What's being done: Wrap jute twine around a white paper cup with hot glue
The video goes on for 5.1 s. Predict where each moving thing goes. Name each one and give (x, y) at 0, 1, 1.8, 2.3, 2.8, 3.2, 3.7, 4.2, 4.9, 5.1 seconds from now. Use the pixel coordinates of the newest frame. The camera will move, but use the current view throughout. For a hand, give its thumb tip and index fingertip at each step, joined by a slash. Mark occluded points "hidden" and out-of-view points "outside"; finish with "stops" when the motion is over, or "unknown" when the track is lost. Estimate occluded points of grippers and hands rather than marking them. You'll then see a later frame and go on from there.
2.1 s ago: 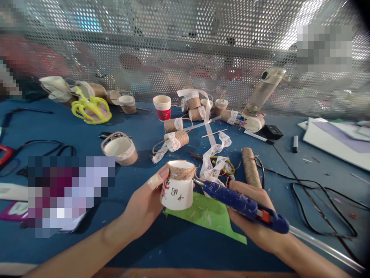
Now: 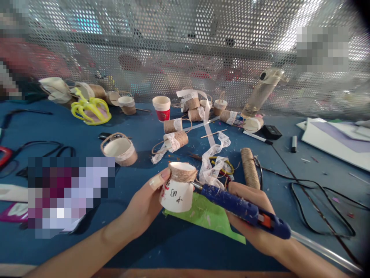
white paper cup with twine band: (178, 188) (191, 206) (191, 204) (191, 203) (192, 204) (192, 204) (192, 207) (192, 206) (190, 215) (191, 213)
blue hot glue gun: (243, 208) (238, 185) (245, 198) (237, 189) (233, 187) (234, 188) (235, 186) (238, 186) (235, 194) (235, 192)
left hand: (171, 168)/(185, 172) (183, 189)/(198, 180) (185, 186)/(200, 181) (185, 186)/(199, 180) (185, 187)/(200, 180) (185, 187)/(200, 182) (186, 188)/(202, 184) (184, 179)/(193, 175) (183, 180)/(182, 168) (193, 210)/(196, 183)
right hand: (230, 213)/(243, 217) (212, 195)/(219, 191) (213, 209)/(224, 205) (211, 202)/(220, 198) (211, 198)/(219, 196) (211, 196)/(218, 195) (212, 200)/(216, 184) (211, 204)/(218, 194) (212, 220)/(220, 207) (210, 216)/(216, 201)

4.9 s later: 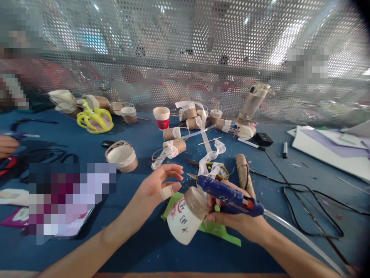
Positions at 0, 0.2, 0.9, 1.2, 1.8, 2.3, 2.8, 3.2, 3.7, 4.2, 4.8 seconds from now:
white paper cup with twine band: (188, 215) (189, 214) (188, 204) (189, 211) (188, 214) (194, 240) (184, 205) (178, 199) (179, 197) stops
blue hot glue gun: (228, 195) (228, 194) (232, 184) (231, 190) (232, 189) (227, 196) (245, 188) (243, 205) (243, 208) (240, 211) (240, 212)
left hand: (181, 183)/(181, 172) (191, 211)/(194, 187) (188, 190)/(190, 182) (191, 191)/(189, 192) (190, 192)/(190, 193) (196, 214)/(207, 204) (176, 184)/(184, 164) (171, 181)/(174, 157) (173, 182)/(176, 159) (177, 186)/(180, 162) (176, 187)/(179, 162)
right hand: (208, 220)/(215, 207) (207, 217)/(212, 203) (210, 196)/(213, 190) (212, 194)/(214, 192) (215, 191)/(220, 190) (211, 201)/(211, 195) (219, 192)/(227, 190) (224, 205)/(233, 213) (225, 210)/(237, 215) (227, 214)/(241, 215) (226, 213)/(242, 216)

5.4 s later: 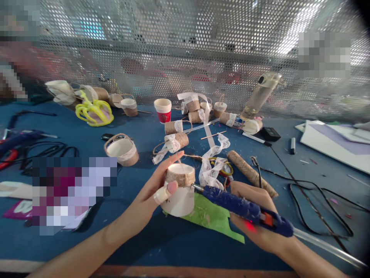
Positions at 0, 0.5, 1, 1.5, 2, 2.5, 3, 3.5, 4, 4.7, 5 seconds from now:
white paper cup with twine band: (180, 191) (180, 193) (178, 193) (184, 210) (191, 224) (189, 205) (193, 206) (194, 208) (195, 206) (193, 201) (189, 206)
blue hot glue gun: (245, 209) (245, 211) (245, 208) (257, 200) (239, 203) (246, 192) (240, 184) (238, 184) (236, 184) (231, 184) (229, 190)
left hand: (172, 180)/(176, 154) (169, 178)/(176, 155) (168, 176)/(183, 167) (186, 189)/(194, 176) (199, 203)/(207, 191) (191, 185)/(193, 183) (188, 189)/(194, 180) (189, 193)/(195, 180) (189, 195)/(195, 180) (184, 185)/(193, 170) (184, 183)/(196, 171)
right hand: (230, 210)/(248, 215) (229, 210)/(247, 215) (232, 209)/(247, 214) (228, 199)/(233, 200) (218, 208)/(217, 204) (217, 207)/(225, 203) (216, 199)/(227, 201) (215, 198)/(222, 199) (213, 197)/(220, 198) (210, 194)/(217, 192) (208, 199)/(215, 197)

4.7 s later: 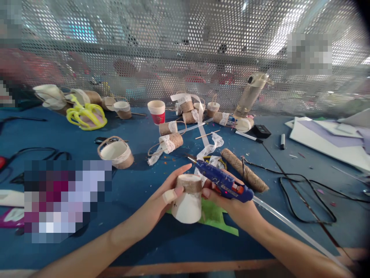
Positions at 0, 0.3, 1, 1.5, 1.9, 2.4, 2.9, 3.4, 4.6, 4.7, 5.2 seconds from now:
white paper cup with twine band: (187, 199) (184, 203) (182, 203) (182, 210) (181, 235) (173, 201) (171, 195) stops
blue hot glue gun: (223, 181) (221, 186) (221, 188) (234, 186) (224, 185) (242, 195) (232, 213) (230, 215) (229, 211) stops
left hand: (179, 184)/(188, 169) (178, 182)/(190, 170) (180, 183)/(192, 176) (189, 189)/(194, 187) (191, 209)/(204, 209) (172, 181)/(182, 162) (169, 181)/(174, 160) (174, 184)/(179, 161) (173, 183)/(177, 161) (170, 181)/(175, 160) (170, 178)/(174, 157)
right hand: (203, 191)/(210, 189) (202, 196)/(209, 194) (203, 196)/(206, 194) (208, 192)/(212, 189) (203, 194)/(207, 192) (218, 195)/(226, 200) (216, 207)/(233, 212) (219, 215)/(232, 212) stops

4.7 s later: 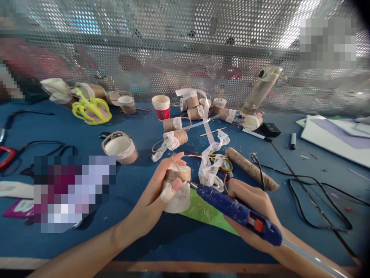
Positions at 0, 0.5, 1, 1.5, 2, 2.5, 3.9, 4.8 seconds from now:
left hand: (175, 179)/(180, 157) (174, 175)/(178, 154) (172, 170)/(182, 156) (176, 171)/(186, 160) (172, 165)/(183, 157) (175, 167)/(185, 160) (176, 168)/(188, 164) (171, 167)/(186, 166)

